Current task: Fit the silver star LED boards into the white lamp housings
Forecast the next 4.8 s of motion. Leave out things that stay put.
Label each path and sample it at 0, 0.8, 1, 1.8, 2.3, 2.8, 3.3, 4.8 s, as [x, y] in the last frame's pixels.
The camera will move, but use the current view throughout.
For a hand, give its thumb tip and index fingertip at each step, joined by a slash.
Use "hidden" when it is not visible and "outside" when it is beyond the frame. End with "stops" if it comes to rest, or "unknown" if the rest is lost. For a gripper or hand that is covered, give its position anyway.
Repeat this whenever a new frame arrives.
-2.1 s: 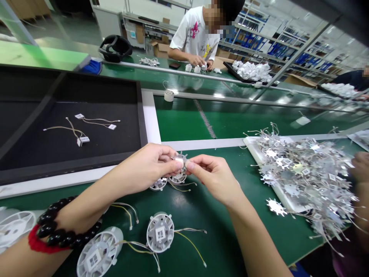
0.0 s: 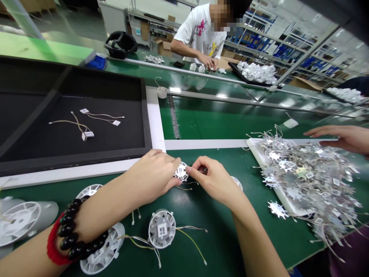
white round lamp housing: [181, 172] [182, 172] [182, 172] [182, 171] [183, 171] [183, 171] [179, 167] [184, 192]
silver star LED board: [182, 171] [182, 171] [182, 171] [182, 170] [183, 170] [183, 169] [180, 166] [185, 190]
left hand: [176, 181]/[176, 169] [180, 182]/[180, 163] [179, 179]/[180, 164] [181, 170]/[183, 168] [181, 172]/[182, 168] [182, 178]/[184, 162] [173, 173]/[182, 160] [143, 189]/[153, 180]
right hand: [187, 168]/[195, 175] [193, 170]/[193, 178] [194, 172]/[192, 180] [203, 174]/[195, 175] [203, 166]/[193, 166] [199, 165]/[191, 166] [189, 168]/[185, 168] [186, 198]/[177, 178]

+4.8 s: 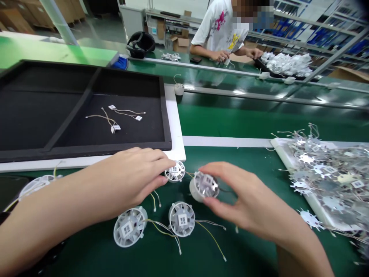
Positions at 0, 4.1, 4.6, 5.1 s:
white round lamp housing: [179, 89] [179, 89] [179, 89] [186, 95]

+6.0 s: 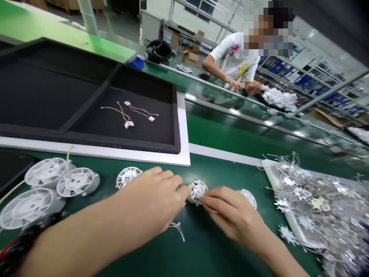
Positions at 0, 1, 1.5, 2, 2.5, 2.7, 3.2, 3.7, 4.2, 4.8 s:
silver star LED board: [288, 235] [292, 229] [293, 227] [260, 166] [233, 161] [231, 160] [241, 156] [235, 161] [236, 163] [271, 170]
right hand: [209, 204]/[201, 201] [272, 219]/[260, 212] [307, 238]/[298, 239] [242, 177]/[236, 190] [224, 174]/[212, 183] [224, 168]/[211, 177] [227, 176]/[225, 170] [229, 179]/[222, 173] [222, 174]/[214, 166] [279, 166]/[261, 170]

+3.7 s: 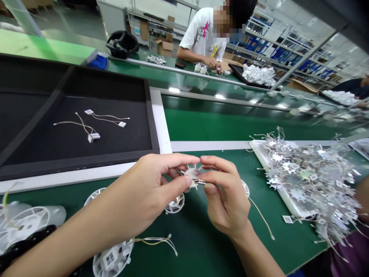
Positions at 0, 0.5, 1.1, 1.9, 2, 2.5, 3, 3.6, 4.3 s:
silver star LED board: [193, 175] [194, 180] [246, 169] [189, 178] [187, 181] [181, 193] [179, 196] stops
left hand: [199, 176]/[202, 170] [202, 177]/[204, 170] [171, 214]/[175, 196] [196, 177]/[195, 180] [193, 176]/[192, 180] [184, 186]/[187, 190] [179, 195]/[184, 193] [179, 199]/[182, 196] [174, 203]/[181, 196]
right hand: [208, 182]/[197, 178] [199, 179]/[189, 170] [257, 157]/[242, 162] [195, 180]/[185, 180] [193, 181]/[182, 181] [191, 189]/[193, 203] [188, 197]/[191, 207] [191, 199]/[187, 209] [192, 203]/[192, 214]

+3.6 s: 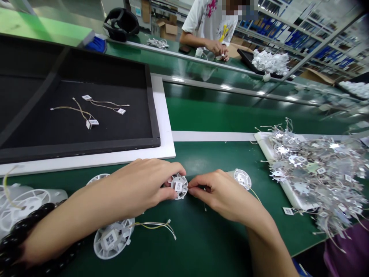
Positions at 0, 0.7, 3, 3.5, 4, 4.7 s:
white round lamp housing: [241, 180] [241, 180] [245, 180] [204, 159] stops
right hand: [190, 188]/[187, 197] [192, 191]/[191, 202] [232, 182]/[229, 168] [201, 168]/[192, 152] [207, 161]/[200, 159] [208, 160]/[201, 162]

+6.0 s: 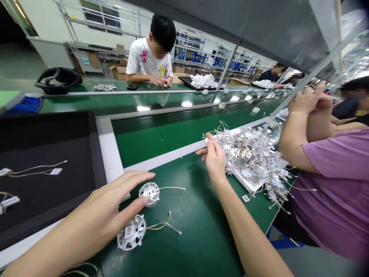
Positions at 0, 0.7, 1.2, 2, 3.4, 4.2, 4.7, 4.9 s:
white round lamp housing: [149, 194] [136, 204] [136, 204] [136, 204] [136, 204] [147, 197] stops
silver star LED board: [208, 140] [150, 196] [147, 197] [143, 199] [147, 193] stops
left hand: [144, 198]/[152, 177] [150, 197]/[154, 170] [143, 201]/[165, 178] [144, 185]/[149, 177] [149, 185]/[146, 176] [151, 202]/[149, 190] stops
right hand: [207, 139]/[205, 134] [179, 183]/[184, 219] [147, 196]/[144, 203] [143, 214]/[143, 214] [148, 194]/[150, 201] [153, 188]/[161, 194] stops

